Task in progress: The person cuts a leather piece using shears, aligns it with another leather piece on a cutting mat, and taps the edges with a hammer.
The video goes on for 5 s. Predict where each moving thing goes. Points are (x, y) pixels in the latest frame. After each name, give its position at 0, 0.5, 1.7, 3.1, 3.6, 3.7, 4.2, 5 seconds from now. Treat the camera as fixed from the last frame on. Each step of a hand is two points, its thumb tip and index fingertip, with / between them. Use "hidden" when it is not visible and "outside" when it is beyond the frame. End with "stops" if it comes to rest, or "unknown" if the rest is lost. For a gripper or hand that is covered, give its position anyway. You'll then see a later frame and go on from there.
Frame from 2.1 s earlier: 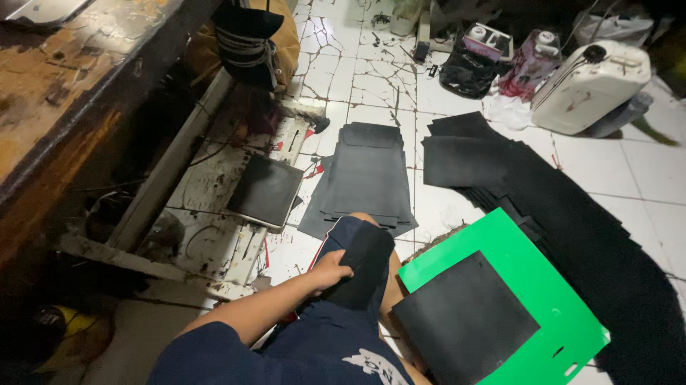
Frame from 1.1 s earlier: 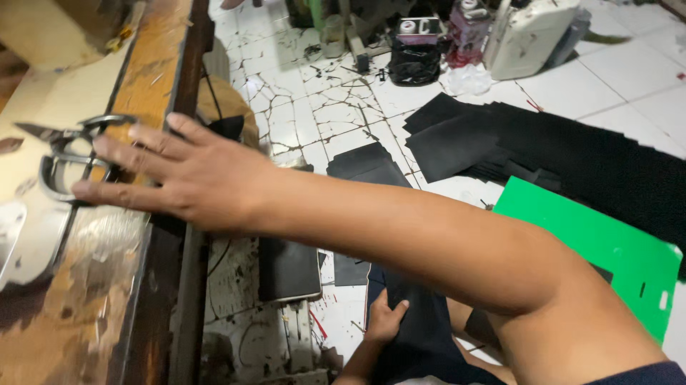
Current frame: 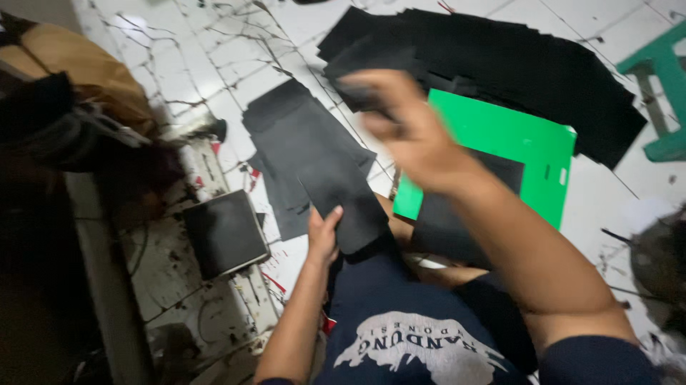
black-handled metal shears: (367, 101) (582, 269) (525, 271) hidden hidden hidden hidden hidden
rounded black leather flap with embossed logo: (343, 203) (461, 175) (491, 206) (460, 204) (536, 225) (535, 222) (531, 275) (538, 276)
left hand: (341, 214)/(331, 200) (451, 193)/(444, 176) (479, 225)/(477, 206) (453, 220)/(447, 198) (507, 266)/(529, 241) (522, 272)/(534, 241) (508, 214)/(514, 208) (518, 221)/(518, 220)
right hand: (364, 124)/(348, 89) (569, 266)/(573, 263) (498, 273)/(500, 277) outside/(515, 384) (523, 246)/(533, 224) (537, 232)/(560, 224) (544, 275)/(559, 251) (543, 279)/(549, 278)

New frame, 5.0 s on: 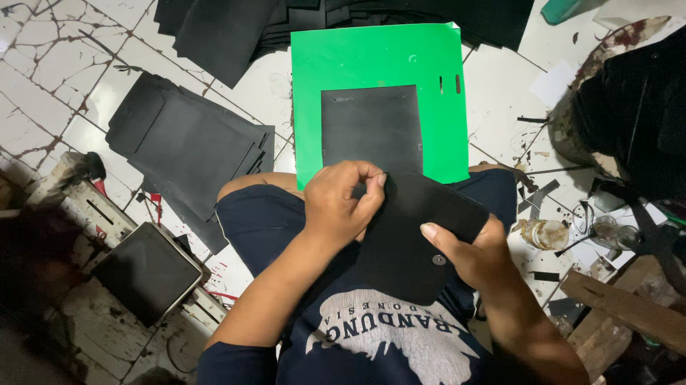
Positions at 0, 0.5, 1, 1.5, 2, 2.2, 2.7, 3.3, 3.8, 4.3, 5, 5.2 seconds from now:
rounded black leather flap with embossed logo: (416, 235) (414, 235) (416, 232) (409, 227) (452, 177) (454, 176) (454, 170) (437, 245) (397, 185) (393, 154) (385, 86) (384, 88)
left hand: (381, 184)/(379, 184) (369, 180)/(382, 180) (375, 183)/(381, 182) (361, 176)/(375, 175) (360, 190)/(384, 188) (363, 193)/(382, 193) (374, 197)/(378, 187) (375, 212)/(382, 215) (349, 190)/(352, 185) (344, 169)/(338, 155) (365, 150)/(356, 126) (367, 150)/(352, 124)
right hand: (426, 233)/(431, 230) (428, 230)/(434, 206) (422, 226)/(426, 204) (410, 229)/(413, 212) (469, 179)/(473, 159) (470, 179)/(474, 160) (469, 176)/(478, 156) (445, 236)/(434, 237) (435, 206)/(434, 186) (433, 169)/(430, 161) (420, 92)/(420, 87) (418, 92)/(419, 87)

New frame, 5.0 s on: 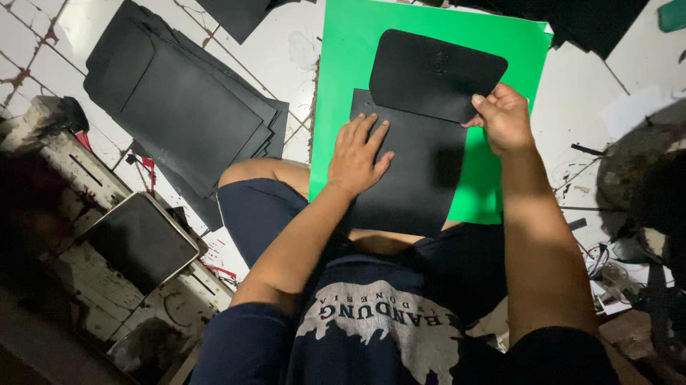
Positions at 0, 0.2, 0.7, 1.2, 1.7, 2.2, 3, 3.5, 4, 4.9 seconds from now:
rounded black leather flap with embossed logo: (435, 76) (433, 77) (427, 77) (426, 75) (423, 75) (421, 75) (419, 72) stops
left hand: (394, 159)/(389, 130) (396, 159)/(385, 125) (395, 159)/(386, 125) (395, 158)/(386, 126) (395, 158)/(386, 125) (393, 158)/(385, 123) (393, 157)/(384, 122) (394, 157)/(384, 123) (393, 157)/(383, 122) (403, 158)/(377, 111)
right hand: (477, 96)/(479, 87) (474, 95)/(476, 87) (469, 93)/(469, 86) (464, 94)/(482, 104) (463, 94)/(478, 102) (461, 94)/(459, 87) (457, 90)/(478, 96) stops

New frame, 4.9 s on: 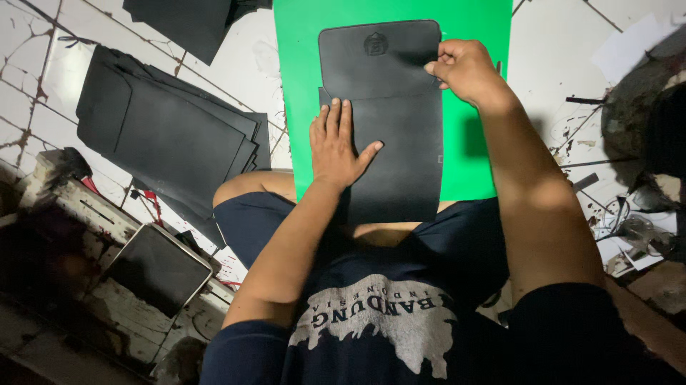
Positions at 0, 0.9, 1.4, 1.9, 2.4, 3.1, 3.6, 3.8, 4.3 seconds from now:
right hand: (424, 72)/(444, 76) (441, 60)/(434, 58) (427, 65)/(439, 66) (430, 70)/(439, 58) (429, 66)/(437, 62) (425, 69)/(437, 65) (425, 71)/(436, 68) (441, 67)/(445, 47) (413, 124)/(410, 100)

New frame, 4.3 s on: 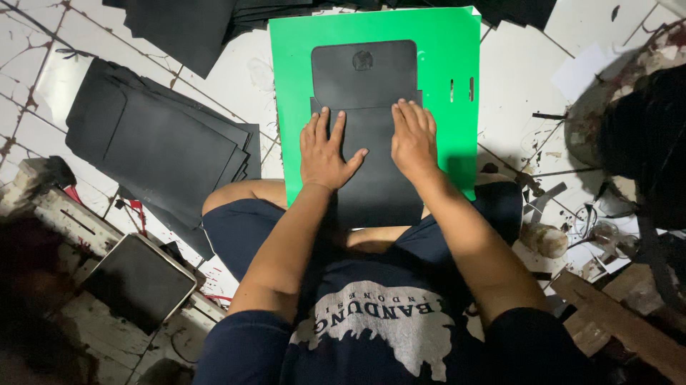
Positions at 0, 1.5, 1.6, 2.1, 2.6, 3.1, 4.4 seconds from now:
left hand: (368, 158)/(344, 120) (388, 158)/(373, 119) (386, 160)/(370, 121) (379, 173)/(368, 135) (352, 172)/(330, 135) (352, 176)/(329, 137) (346, 180)/(330, 145)
right hand: (396, 131)/(392, 109) (395, 152)/(402, 126) (417, 159)/(425, 147) (485, 251)/(483, 249) (521, 220)/(510, 220) (512, 194)/(516, 201) (387, 147)/(407, 148)

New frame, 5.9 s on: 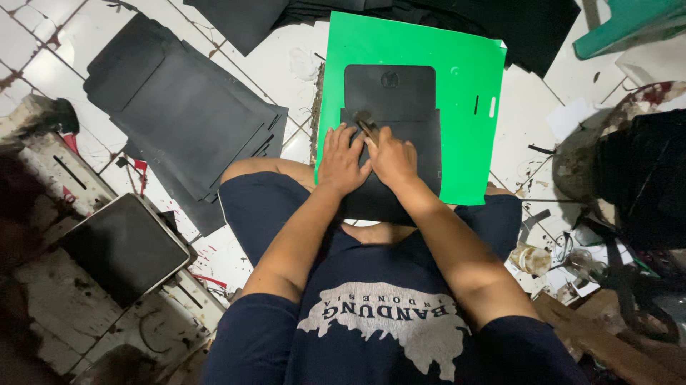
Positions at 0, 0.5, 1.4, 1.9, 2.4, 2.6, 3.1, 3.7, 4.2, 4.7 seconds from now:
claw hammer with wooden handle: (370, 129) (396, 105) (473, 103) stops
left hand: (374, 166)/(367, 137) (377, 165)/(367, 138) (379, 180)/(368, 146) (378, 182)/(367, 147) (379, 181)/(367, 146) (379, 184)/(370, 147) (353, 189)/(348, 145) (367, 185)/(358, 145) (369, 187)/(360, 145) (361, 174)/(350, 139)
right hand: (365, 144)/(382, 144) (392, 120)/(403, 121) (406, 159)/(416, 150) (388, 165)/(383, 153) (391, 168)/(388, 148) (394, 165)/(405, 144) stops

